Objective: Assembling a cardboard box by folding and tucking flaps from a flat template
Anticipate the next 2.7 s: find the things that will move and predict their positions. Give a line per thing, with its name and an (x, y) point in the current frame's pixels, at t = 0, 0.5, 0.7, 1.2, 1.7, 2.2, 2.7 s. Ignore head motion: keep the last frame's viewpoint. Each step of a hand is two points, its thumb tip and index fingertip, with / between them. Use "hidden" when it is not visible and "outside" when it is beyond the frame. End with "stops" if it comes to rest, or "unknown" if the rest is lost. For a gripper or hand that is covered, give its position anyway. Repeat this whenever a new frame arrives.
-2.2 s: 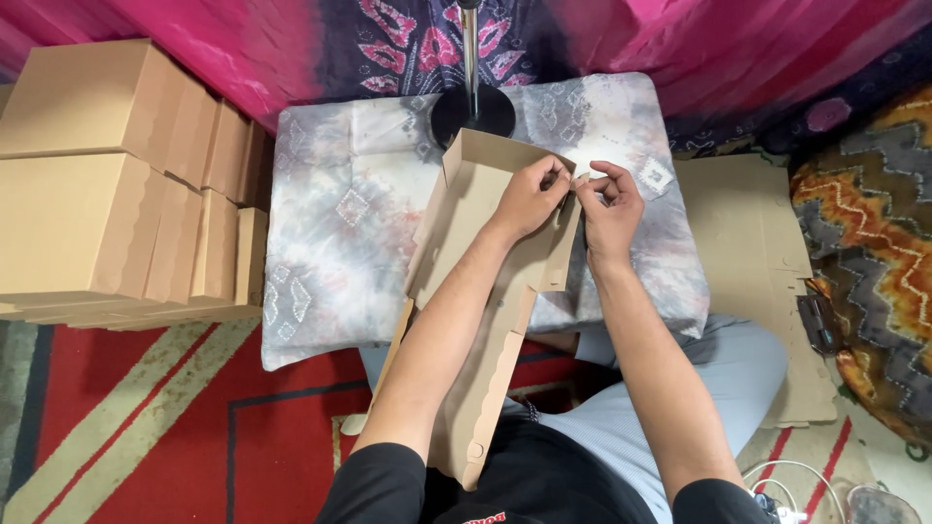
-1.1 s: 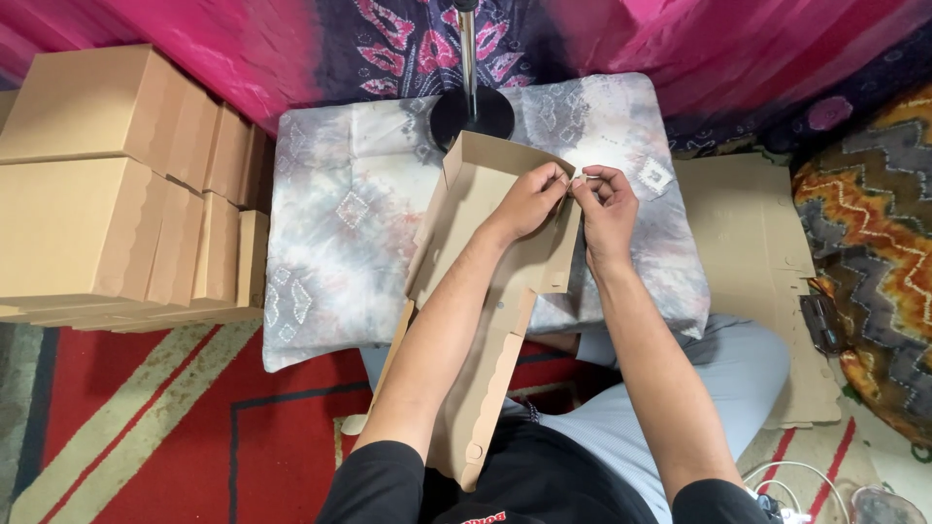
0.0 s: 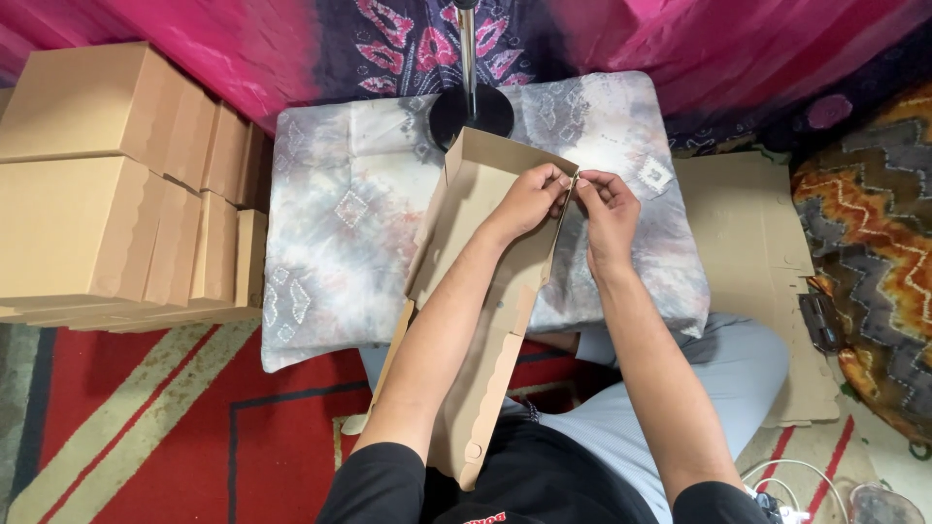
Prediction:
brown cardboard box template: (491, 293) (491, 292) (491, 291) (488, 290) (476, 296) (476, 294) (588, 279)
left hand: (565, 181)/(569, 192) (570, 187)/(568, 199) (563, 185)/(565, 196) (558, 192)/(561, 198) (468, 178)/(450, 170) (441, 170)/(438, 165) (479, 205)/(468, 202)
right hand: (580, 180)/(585, 172) (582, 179)/(583, 169) (571, 182)/(577, 171) (574, 180)/(579, 179) (570, 184)/(581, 179) (571, 182)/(573, 177) (603, 138)/(592, 137)

